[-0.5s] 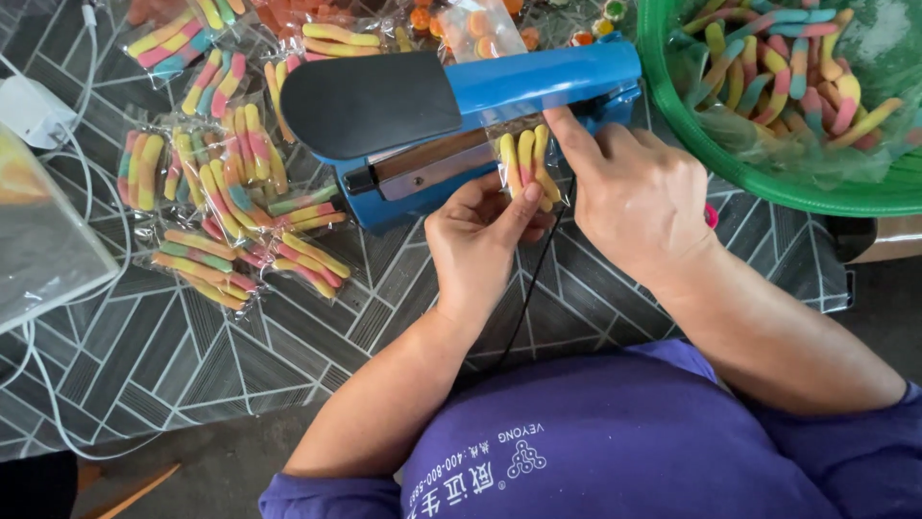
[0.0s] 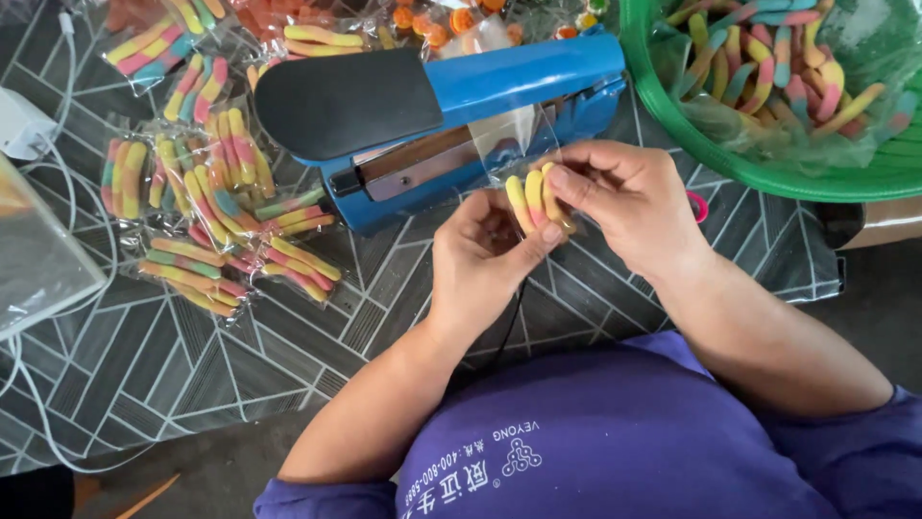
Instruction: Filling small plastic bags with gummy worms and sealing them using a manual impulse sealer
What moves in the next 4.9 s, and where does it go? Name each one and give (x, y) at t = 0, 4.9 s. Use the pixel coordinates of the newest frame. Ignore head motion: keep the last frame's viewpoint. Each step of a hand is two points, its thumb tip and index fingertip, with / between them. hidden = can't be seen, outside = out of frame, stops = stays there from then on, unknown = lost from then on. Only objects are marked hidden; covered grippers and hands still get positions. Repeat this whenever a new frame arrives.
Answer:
small clear bag of gummy worms: (534, 195) (510, 159)
left hand: (551, 224)/(523, 205) (524, 190)/(522, 180)
right hand: (545, 172)/(538, 166) (602, 76)/(588, 103)

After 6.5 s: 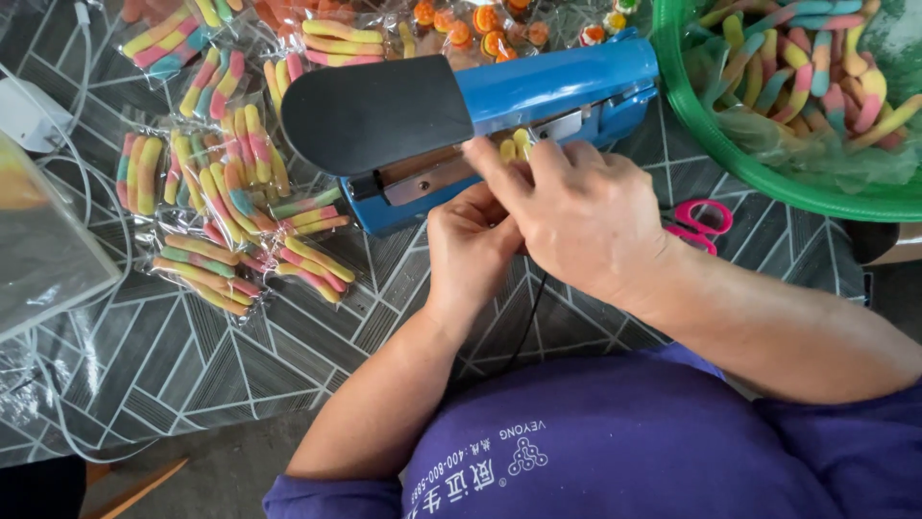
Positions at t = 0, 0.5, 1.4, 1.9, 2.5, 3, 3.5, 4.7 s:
small clear bag of gummy worms: (516, 148) (545, 195) (542, 211) (542, 219) (565, 235) (590, 278) (560, 240) (525, 173)
blue impulse sealer with black-tipped lever: (475, 124) (475, 124) (475, 124) (475, 124) (475, 124) (475, 124) (475, 124) (467, 148)
left hand: (537, 205)/(536, 186) (562, 228)/(559, 222) (534, 217)/(527, 196) (523, 215)/(531, 203) (559, 246)/(555, 237) (578, 285)/(571, 291) (579, 302)/(564, 228) (553, 207)/(554, 195)
right hand: (533, 176)/(474, 142) (565, 177)/(560, 142) (549, 213)/(557, 186) (550, 210)/(550, 192) (584, 242)/(584, 244) (614, 291)/(608, 282) (583, 199)/(582, 205) (428, 33)/(463, 36)

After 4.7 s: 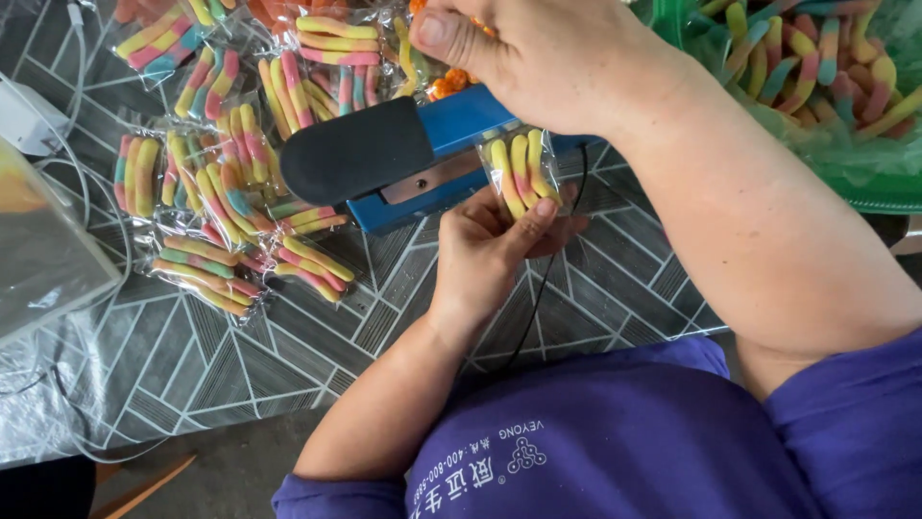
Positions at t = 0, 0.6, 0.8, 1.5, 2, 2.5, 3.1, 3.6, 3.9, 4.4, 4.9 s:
small clear bag of gummy worms: (521, 170) (527, 170) (527, 168) (528, 178) (531, 174) (525, 164) (555, 194) (589, 231) (614, 258) (579, 252) (585, 268)
blue impulse sealer with black-tipped lever: (461, 147) (464, 151) (461, 151) (463, 150) (467, 163) (474, 124) stops
left hand: (551, 204)/(552, 193) (556, 200)/(558, 185) (555, 199)/(558, 182) (558, 200)/(564, 192) (560, 199)/(570, 196) (556, 199)/(565, 189) (580, 243)/(571, 208) (523, 227)/(522, 190) (533, 250)/(520, 257) (572, 251)/(564, 217) (576, 255)/(557, 254)
right hand: (418, 30)/(456, 31) (411, 44)/(455, 56) (405, 45)/(458, 57) (408, 49)/(453, 48) (420, 44)/(458, 38) unknown

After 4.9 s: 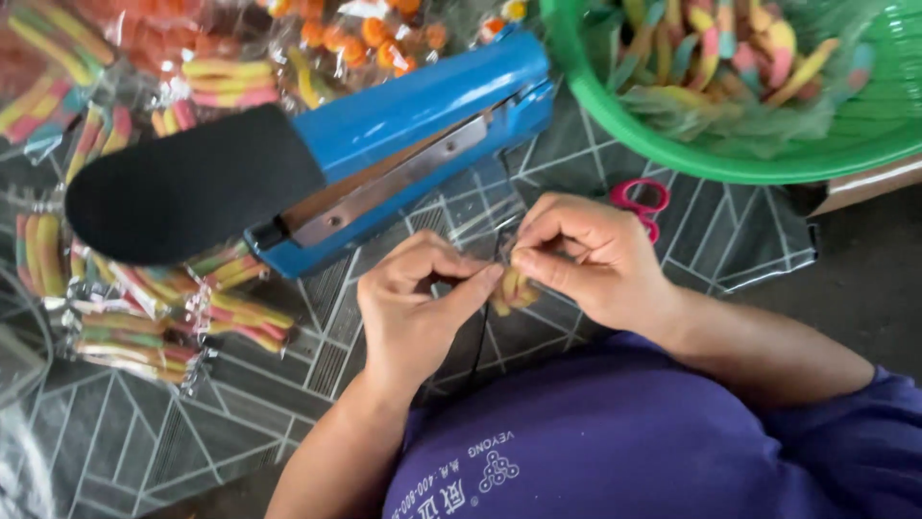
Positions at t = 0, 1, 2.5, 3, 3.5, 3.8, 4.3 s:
small clear bag of gummy worms: (511, 281) (496, 309) (437, 201) (440, 205) stops
left hand: (501, 269)/(480, 271) (437, 238)/(449, 213) (467, 227)/(464, 220) (467, 230)/(467, 222) (470, 232)/(468, 221) stops
right hand: (510, 265)/(515, 257) (489, 291)/(489, 283) unknown

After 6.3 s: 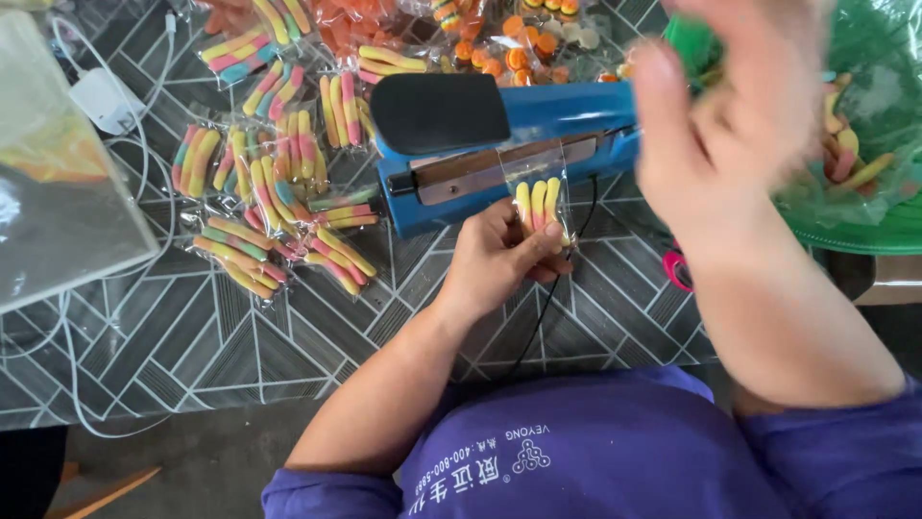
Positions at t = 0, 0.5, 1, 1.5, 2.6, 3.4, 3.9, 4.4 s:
small clear bag of gummy worms: (539, 203) (536, 204) (532, 205) (521, 211) (538, 202) (538, 202) (539, 202) (545, 234)
left hand: (557, 226)/(548, 225) (552, 226)/(545, 226) (552, 226)/(543, 229) (549, 229)/(529, 236) (553, 227)/(543, 224) (549, 236)/(538, 225) (535, 217)/(532, 195) (510, 188)/(525, 165)

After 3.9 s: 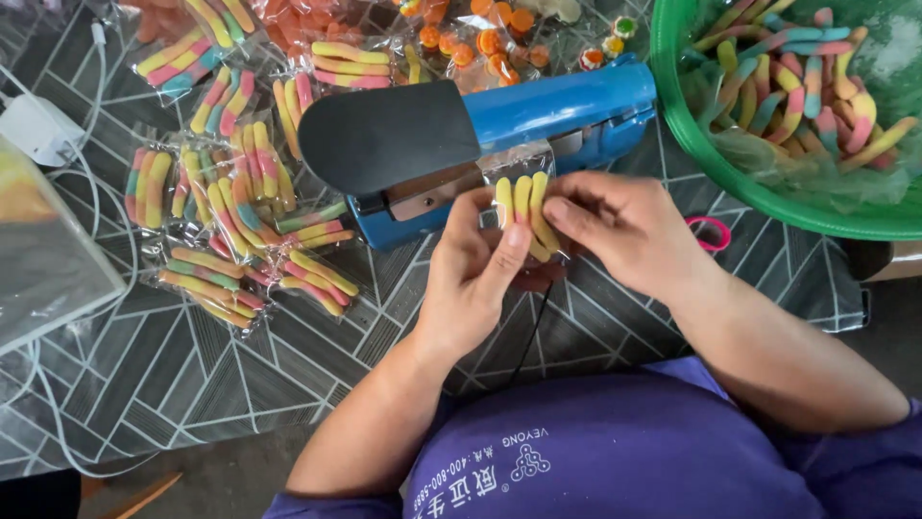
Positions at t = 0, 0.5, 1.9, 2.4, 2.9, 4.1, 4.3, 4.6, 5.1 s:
small clear bag of gummy worms: (524, 208) (533, 244) (572, 311) (566, 309) stops
left hand: (520, 230)/(517, 199) (490, 200)/(506, 169) (551, 245)/(565, 242) (564, 243)/(573, 239) (561, 239)/(572, 236) (552, 240)/(568, 231) stops
right hand: (550, 209)/(540, 208) (549, 223)/(542, 242) (786, 138)/(794, 62) (902, 83)/(896, 89) outside outside/(889, 65) unknown

